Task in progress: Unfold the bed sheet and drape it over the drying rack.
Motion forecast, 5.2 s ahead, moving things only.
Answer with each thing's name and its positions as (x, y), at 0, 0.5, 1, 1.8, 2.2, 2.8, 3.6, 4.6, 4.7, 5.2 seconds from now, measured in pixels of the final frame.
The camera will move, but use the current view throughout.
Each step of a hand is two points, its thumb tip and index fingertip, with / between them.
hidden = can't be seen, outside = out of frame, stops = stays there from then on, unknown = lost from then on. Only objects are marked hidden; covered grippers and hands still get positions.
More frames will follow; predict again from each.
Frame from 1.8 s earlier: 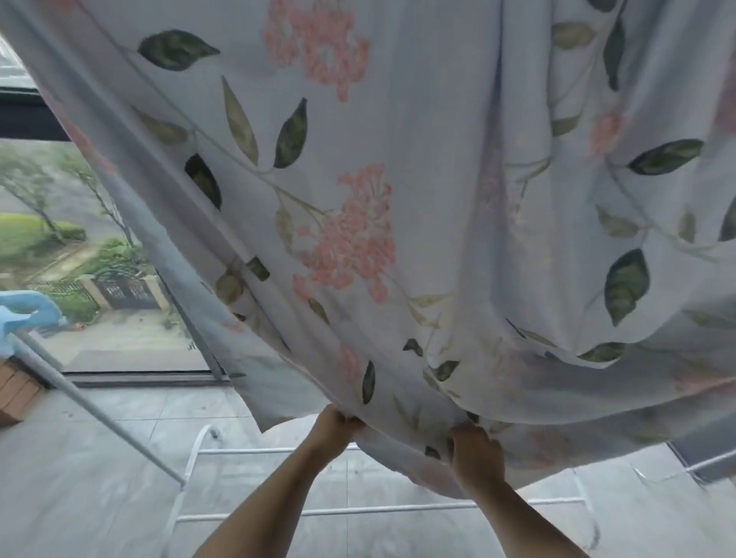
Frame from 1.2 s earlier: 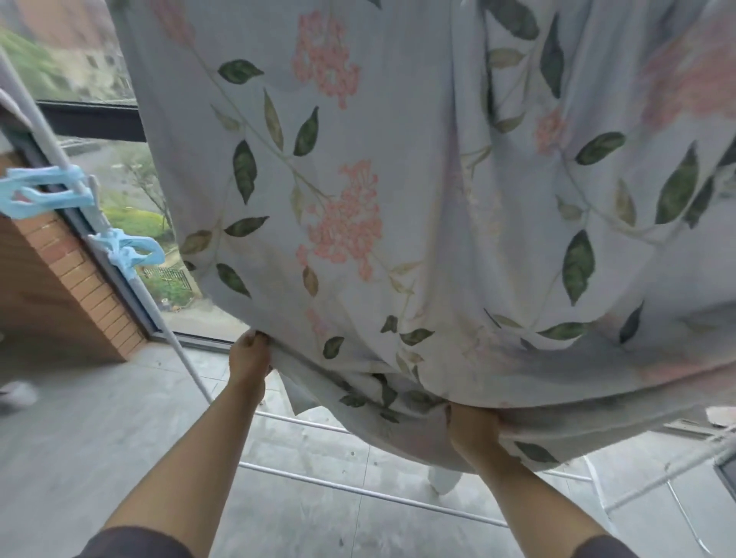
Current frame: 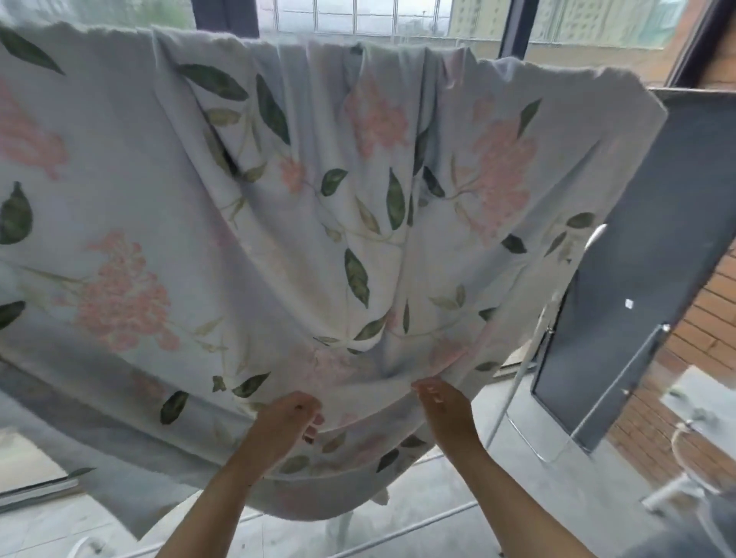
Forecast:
floral bed sheet: (305, 253) (386, 241) (462, 191) (600, 174) (590, 173) (573, 227) (525, 177) (579, 238) (581, 236) (573, 231)
left hand: (314, 403)/(320, 410) (516, 294)/(533, 297) (642, 152)/(643, 153) outside (670, 15)/outside (590, 213)/(581, 201) (644, 130)/(617, 136) (639, 129)/(638, 102) (645, 126)/(640, 102) (645, 135)/(645, 110)
right hand: (420, 390)/(408, 390) (597, 258)/(593, 248) (630, 172)/(619, 172) (661, 78)/(675, 34) outside/(726, 13) (666, 198)/(655, 200) (696, 89)/(681, 104) (727, 200)/(731, 199) (723, 216)/(723, 216) (712, 249)/(701, 253)

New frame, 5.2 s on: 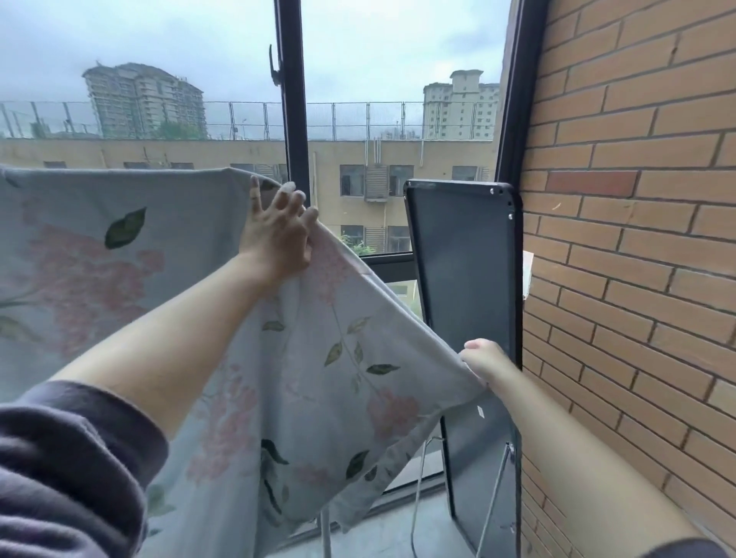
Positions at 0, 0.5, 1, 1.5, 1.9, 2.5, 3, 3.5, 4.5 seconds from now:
floral bed sheet: (241, 357) (80, 366) (146, 370) (187, 356) (186, 351) (191, 333) (201, 375) (213, 326) (195, 293)
left hand: (307, 237)/(309, 210) (217, 300)/(215, 251) (336, 483)/(293, 441) (357, 411)/(358, 412) (355, 273)/(360, 293) (366, 285)/(388, 278) (280, 208)/(278, 185) (236, 133)/(231, 142) (234, 136)/(231, 149)
right hand: (462, 361)/(458, 365) (332, 370)/(344, 348) (365, 427)/(358, 429) (405, 348)/(397, 346) (419, 298)/(415, 311) (368, 349)/(355, 350) (409, 259)/(402, 265) (399, 154)/(391, 160) (387, 181)/(382, 187)

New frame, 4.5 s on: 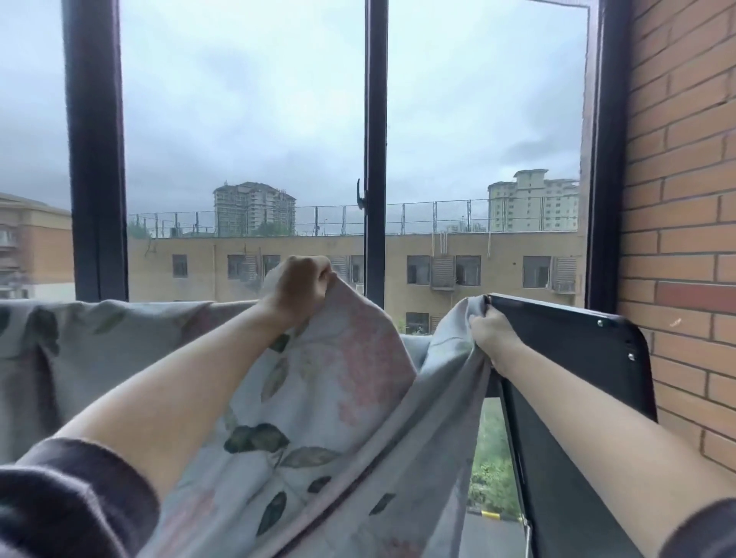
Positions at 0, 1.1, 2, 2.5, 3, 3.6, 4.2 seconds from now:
floral bed sheet: (270, 420) outside (15, 516) outside outside outside outside
left hand: (326, 268)/(322, 279) (182, 422)/(180, 383) outside outside outside outside outside
right hand: (472, 305)/(466, 308) (280, 478)/(270, 417) outside outside outside outside outside

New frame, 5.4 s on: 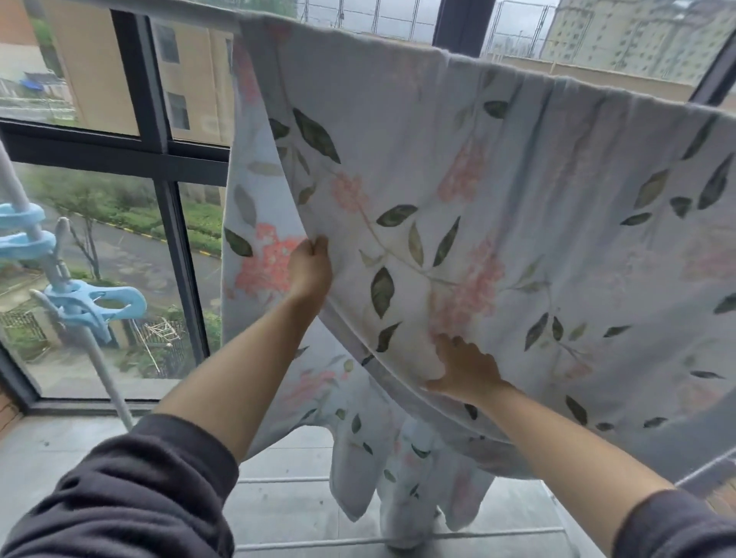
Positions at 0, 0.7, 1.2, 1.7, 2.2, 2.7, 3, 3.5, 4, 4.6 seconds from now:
floral bed sheet: (471, 276) (463, 291) (458, 292) (445, 274) (454, 276) (511, 286) (566, 301) (651, 323) outside (678, 398)
left hand: (318, 237)/(325, 244) (283, 302)/(278, 319) (238, 327)/(241, 334) (221, 318)/(219, 327) (268, 332)/(272, 355) (461, 406)/(446, 405) (554, 444)/(548, 435) (715, 397)/outside outside outside
right hand: (421, 383)/(435, 338) (401, 338)/(398, 331) (377, 367)/(394, 353) (435, 473)/(448, 420) (412, 441)/(414, 441) (597, 473)/(596, 477) (675, 512)/(677, 513) (723, 506)/(707, 508) outside outside

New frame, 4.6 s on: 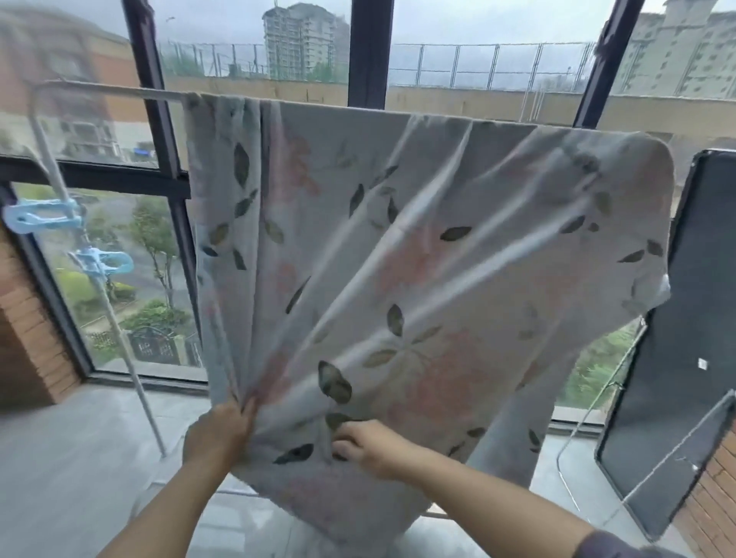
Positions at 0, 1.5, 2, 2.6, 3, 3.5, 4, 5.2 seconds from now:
floral bed sheet: (408, 299) (343, 283) (341, 275) (356, 247) (357, 246) (276, 214) (224, 191) (195, 223)
left hand: (255, 391)/(239, 403) (204, 399)/(203, 405) (207, 384)/(210, 385) (236, 239)/(208, 231) (220, 216)/(205, 215) (104, 121)/(122, 128) (40, 65)/(48, 74) (95, 134)/(100, 147)
right hand: (336, 439)/(337, 447) (323, 353)/(318, 357) (325, 378)/(317, 380) (312, 370)/(314, 374) (277, 279)/(286, 288) (240, 132)/(238, 103) (207, 105)/(236, 96) (167, 78)/(182, 84)

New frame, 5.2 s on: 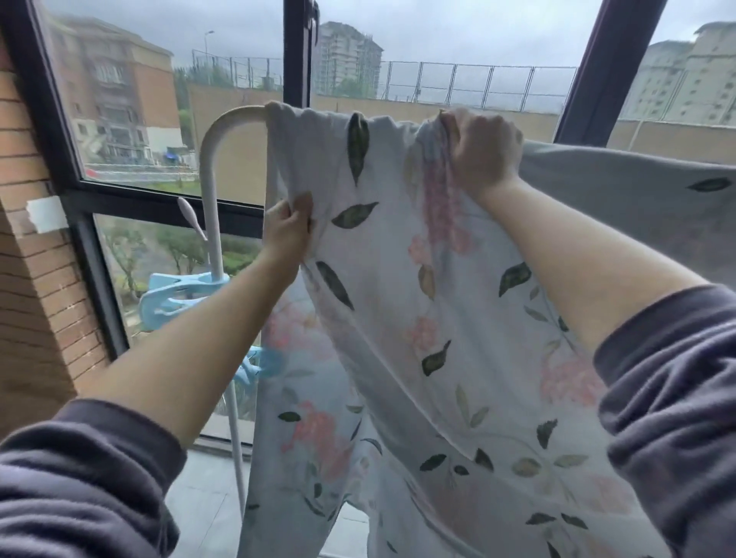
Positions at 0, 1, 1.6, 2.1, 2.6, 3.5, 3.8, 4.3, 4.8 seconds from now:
floral bed sheet: (460, 345) (489, 316) (694, 359) outside outside outside outside outside outside
left hand: (308, 192)/(313, 212) (331, 111)/(325, 118) (694, 184)/(661, 168) outside outside outside outside outside outside
right hand: (455, 109)/(456, 117) (472, 160)/(489, 140) outside outside outside outside outside outside outside

